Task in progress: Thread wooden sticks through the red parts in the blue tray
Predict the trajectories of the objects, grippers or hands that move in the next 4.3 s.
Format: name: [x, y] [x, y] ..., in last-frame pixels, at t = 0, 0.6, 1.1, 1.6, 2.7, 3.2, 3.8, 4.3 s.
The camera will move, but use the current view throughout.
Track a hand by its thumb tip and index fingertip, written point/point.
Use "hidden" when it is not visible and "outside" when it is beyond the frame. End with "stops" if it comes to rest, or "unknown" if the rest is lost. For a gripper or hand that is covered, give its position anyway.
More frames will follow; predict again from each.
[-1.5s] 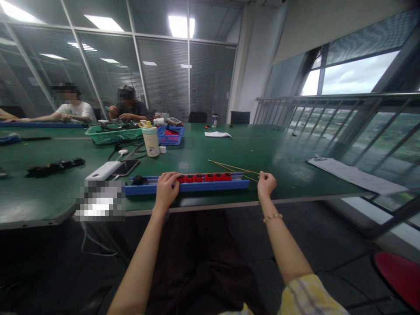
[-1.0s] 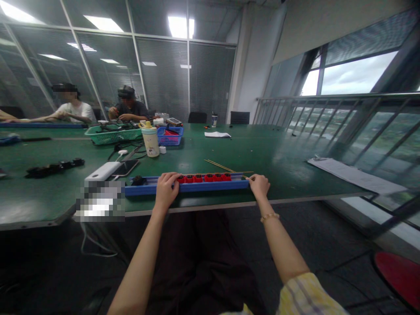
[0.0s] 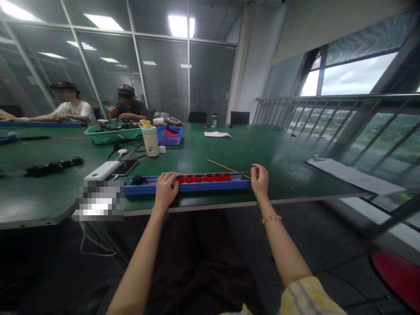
thin wooden stick: [232, 170] [232, 170] [232, 170] [232, 170] [231, 170] [232, 169] [233, 168] [240, 158]
thin wooden stick: [242, 172] [238, 172] [226, 163] [229, 167] [230, 169] [231, 169] [231, 169] [236, 158]
right hand: [254, 170]/[252, 165] [244, 172]/[242, 173] [251, 170]/[249, 171] [256, 176]/[253, 175] [253, 179]/[254, 179] [252, 182]/[252, 180] [252, 179]/[252, 178] [258, 173]/[255, 173]

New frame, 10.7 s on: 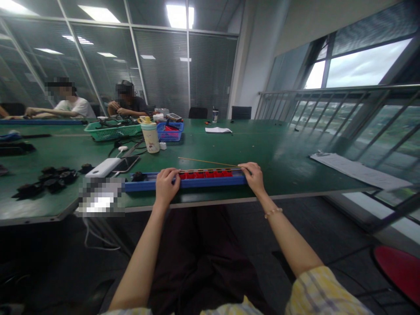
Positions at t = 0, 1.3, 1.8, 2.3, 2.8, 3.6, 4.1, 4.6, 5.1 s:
right hand: [242, 168]/[239, 167] [241, 168]/[237, 167] [248, 164]/[244, 163] [250, 164]/[246, 167] [252, 164]/[248, 166] [254, 165]/[252, 164] [252, 166]/[251, 164] [256, 165]/[256, 163] [258, 164]/[259, 163]

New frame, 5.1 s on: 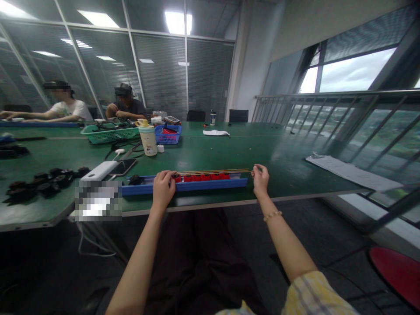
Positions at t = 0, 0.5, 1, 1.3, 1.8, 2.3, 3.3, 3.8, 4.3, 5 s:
thin wooden stick: [215, 169] [217, 169] [224, 167] [230, 162] [228, 165] [229, 168] stops
right hand: [255, 167]/[256, 166] [254, 167]/[255, 166] [259, 167]/[258, 167] [263, 168]/[260, 167] [249, 171]/[248, 172] [252, 177]/[251, 176] [247, 168]/[242, 168] [249, 167]/[243, 167] unknown

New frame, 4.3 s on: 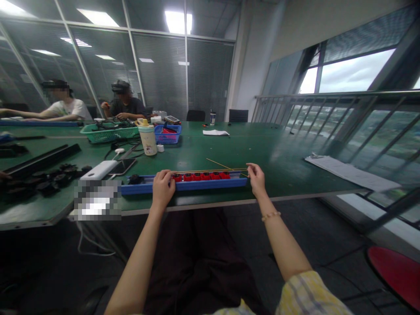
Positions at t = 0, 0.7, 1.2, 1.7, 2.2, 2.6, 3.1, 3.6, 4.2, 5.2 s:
thin wooden stick: [212, 170] [213, 169] [222, 166] [230, 166] [225, 167] [226, 167] [238, 170] stops

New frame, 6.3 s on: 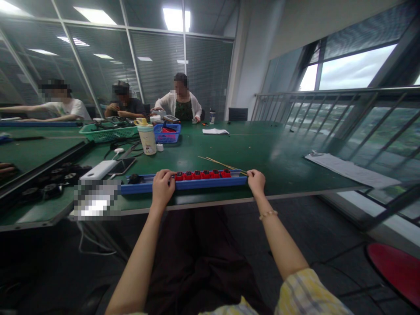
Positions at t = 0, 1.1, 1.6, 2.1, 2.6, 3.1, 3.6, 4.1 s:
thin wooden stick: [228, 167] [229, 166] [230, 166] [230, 167] [233, 163] [237, 156] [220, 152] [210, 161]
thin wooden stick: [224, 164] [228, 167] [228, 167] [229, 168] [230, 166] [233, 159] [217, 158] [208, 169]
right hand: [250, 173]/[247, 173] [251, 177]/[251, 177] [251, 178]/[251, 176] [250, 178]/[252, 178] [253, 177]/[252, 174] [256, 174]/[252, 172] [249, 167]/[245, 167] [242, 168]/[238, 169]

